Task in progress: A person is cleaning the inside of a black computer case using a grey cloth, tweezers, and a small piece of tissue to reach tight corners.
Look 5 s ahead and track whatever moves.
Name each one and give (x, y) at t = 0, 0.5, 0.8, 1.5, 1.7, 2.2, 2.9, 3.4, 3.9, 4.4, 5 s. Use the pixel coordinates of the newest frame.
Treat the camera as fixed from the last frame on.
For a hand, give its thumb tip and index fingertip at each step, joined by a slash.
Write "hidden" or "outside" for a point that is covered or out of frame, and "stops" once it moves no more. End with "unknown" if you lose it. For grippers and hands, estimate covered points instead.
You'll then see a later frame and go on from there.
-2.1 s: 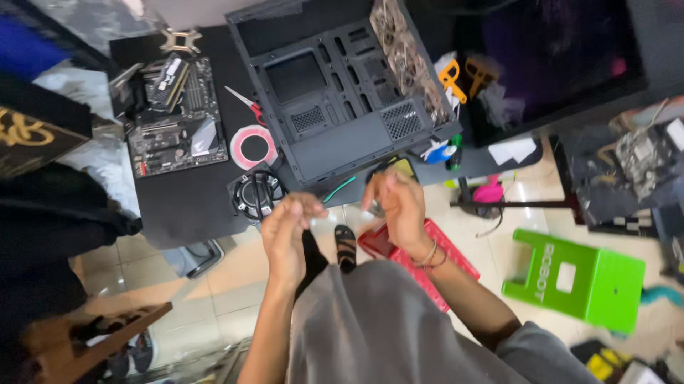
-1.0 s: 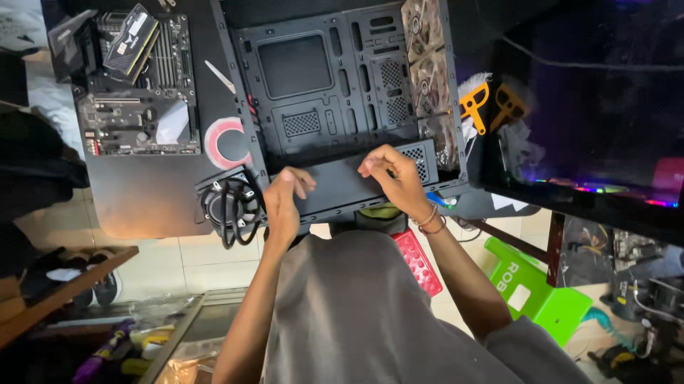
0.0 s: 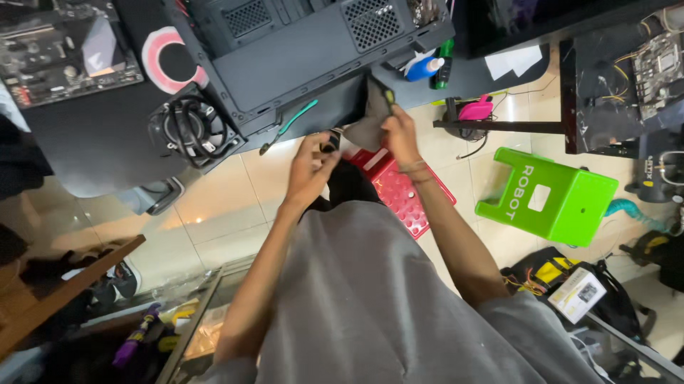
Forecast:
grey and yellow cloth: (371, 115) (367, 126) (348, 58) (297, 41) (286, 37) (303, 13) outside (132, 66) (120, 91) (134, 95) (134, 95)
red tape roll: (174, 61) (174, 61) (174, 61) (174, 61) (174, 61) (174, 61) (174, 61) (174, 61) (174, 61) (215, 68) (181, 46)
left hand: (338, 153)/(328, 138) (355, 109)/(340, 96) (319, 35)/(300, 18) (236, 7)/outside (203, 8)/outside (197, 17)/outside outside (82, 71)/(65, 68) (95, 86)/(57, 86) (217, 85)/(188, 41) (173, 63)/(148, 30)
right hand: (386, 122)/(385, 110) (392, 108)/(379, 97) (361, 30)/(365, 24) (233, 5)/(263, 35) (273, 11)/(304, 30) outside/(325, 9) outside (85, 24)/outside (105, 53)/(116, 57) (196, 14)/outside outside

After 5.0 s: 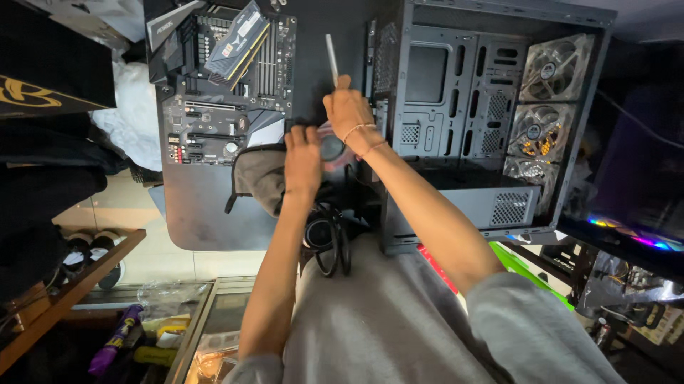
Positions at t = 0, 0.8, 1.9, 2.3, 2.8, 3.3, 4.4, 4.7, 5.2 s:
grey and yellow cloth: (260, 175) (260, 175) (260, 175) (260, 175) (260, 175) (260, 175) (472, 166) (476, 179) (411, 165)
red-handled scissors: (336, 77) (536, 215) (576, 185) (558, 165) (570, 175) stops
red tape roll: (331, 148) (494, 208) (555, 192) (536, 178) (620, 195) hidden hidden hidden hidden
small blue bottle: hidden hidden (599, 251) (621, 254) (604, 263) (582, 273) hidden hidden hidden
left hand: (318, 159)/(313, 131) (474, 216)/(463, 194) (567, 244)/(579, 239) (584, 248)/(597, 247) (572, 231)/(566, 240) (476, 228)/(478, 232) (445, 196)/(472, 190) (480, 177)/(506, 182) (461, 181)/(458, 169)
right hand: (330, 94)/(344, 83) (520, 229)/(524, 212) (568, 189)/(572, 178) (550, 174)/(556, 167) (620, 203)/(603, 213) (478, 217)/(476, 224) (512, 167)/(511, 147) (508, 174)/(489, 156) (447, 183)/(435, 178)

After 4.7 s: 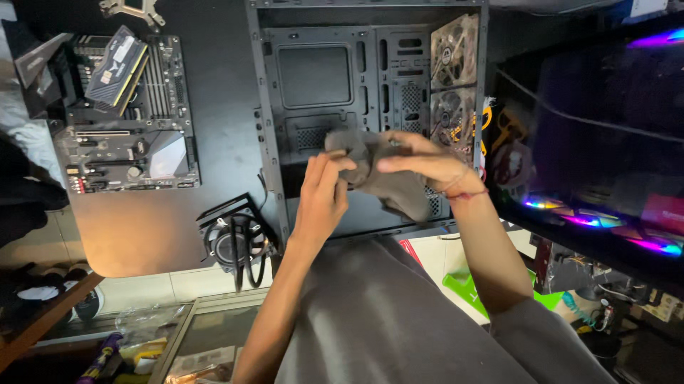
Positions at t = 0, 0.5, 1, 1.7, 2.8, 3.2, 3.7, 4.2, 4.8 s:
grey and yellow cloth: (379, 171) (328, 161) (346, 170) (305, 152) (336, 51) (357, 107) (367, 69) (372, 102) (372, 111)
left hand: (333, 169)/(351, 172) (325, 175)/(323, 163) (331, 166)/(322, 149) (321, 149)/(314, 142) (335, 103)/(326, 96) (342, 112)/(334, 98) (360, 126)/(358, 108) (359, 124)/(358, 107) (369, 91)/(354, 90)
right hand: (369, 163)/(364, 146) (328, 179)/(325, 175) (366, 184)/(380, 182) (300, 151)/(296, 144) (358, 74)/(339, 44) (371, 127)/(361, 104) (381, 88)/(370, 67) (373, 90)/(379, 70) (384, 100)/(383, 85)

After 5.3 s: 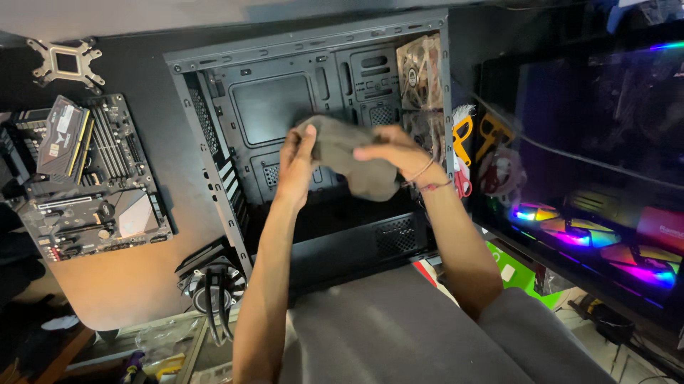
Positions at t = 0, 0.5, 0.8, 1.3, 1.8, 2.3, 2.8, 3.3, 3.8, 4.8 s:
grey and yellow cloth: (351, 155) (345, 70) (343, 97) (335, 189) (357, 212) (352, 211) (359, 245) (358, 247) (213, 280) (145, 286)
left hand: (312, 127)/(316, 127) (333, 140)/(325, 134) (331, 128)/(325, 131) (296, 193)/(294, 176) (274, 246)/(273, 203) (270, 249)/(259, 217) (269, 248)/(258, 218) (351, 304)/(339, 268) (206, 360)/(241, 354) (134, 333)/(120, 335)
right hand: (347, 151)/(363, 129) (342, 80)/(344, 53) (355, 125)/(340, 96) (334, 199)/(332, 190) (334, 227)/(334, 238) (332, 255)/(329, 229) (355, 301)/(335, 293) (386, 245)/(374, 249) (290, 288)/(287, 262) (135, 287)/(142, 274)

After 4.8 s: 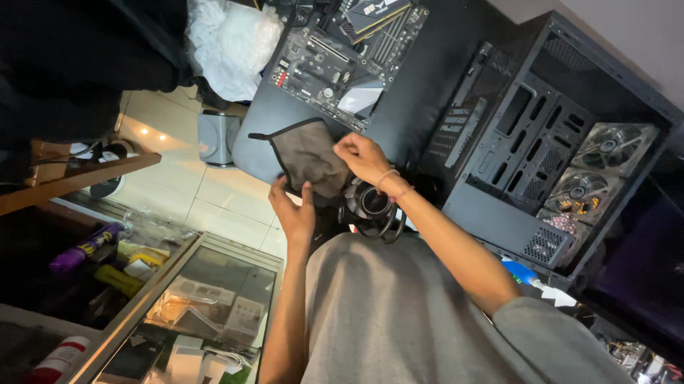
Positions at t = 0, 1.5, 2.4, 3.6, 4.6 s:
left hand: (307, 182)/(287, 177) (585, 265)/(592, 265) (604, 274)/(609, 274) (545, 225)/(546, 217) (559, 239)/(551, 230)
right hand: (336, 148)/(337, 144) (577, 284)/(579, 276) (533, 242)/(528, 246) (543, 246)/(547, 242) (542, 243)/(539, 239)

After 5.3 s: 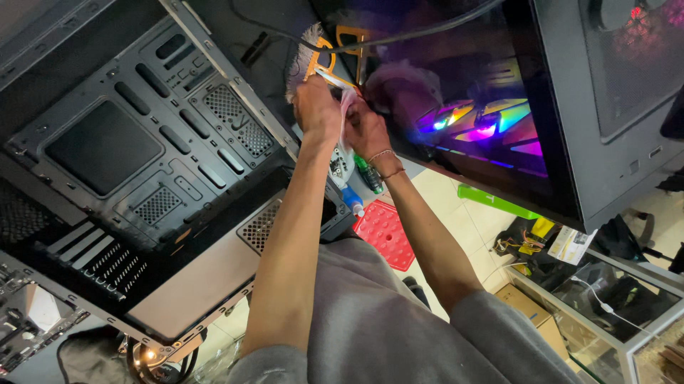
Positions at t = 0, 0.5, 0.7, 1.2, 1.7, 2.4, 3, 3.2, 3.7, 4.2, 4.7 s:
white tissue piece: hidden hidden hidden (344, 108) (269, 145) (158, 137) (108, 89) (102, 81) (138, 59) (144, 37) hidden
metal tweezers: hidden hidden hidden (358, 137) (334, 139) (176, 132) (129, 89) (120, 86) (161, 77) hidden hidden
left hand: (331, 100)/(323, 94) (330, 86)/(327, 83) (328, 100)/(327, 103) (338, 109)/(342, 93) (271, 129)/(268, 121) (156, 132)/(151, 137) (124, 92)/(125, 84) (120, 88)/(120, 83) (141, 72)/(138, 61) (129, 58)/(124, 41) (146, 72)/(146, 50)
right hand: (343, 121)/(343, 114) (336, 117)/(341, 103) (334, 122)/(335, 115) (353, 128)/(344, 137) (308, 163)/(312, 149) (151, 135)/(156, 123) (111, 92)/(107, 77) (106, 90)/(103, 76) (155, 80)/(152, 72) (163, 42)/(174, 45) (186, 54)/(196, 43)

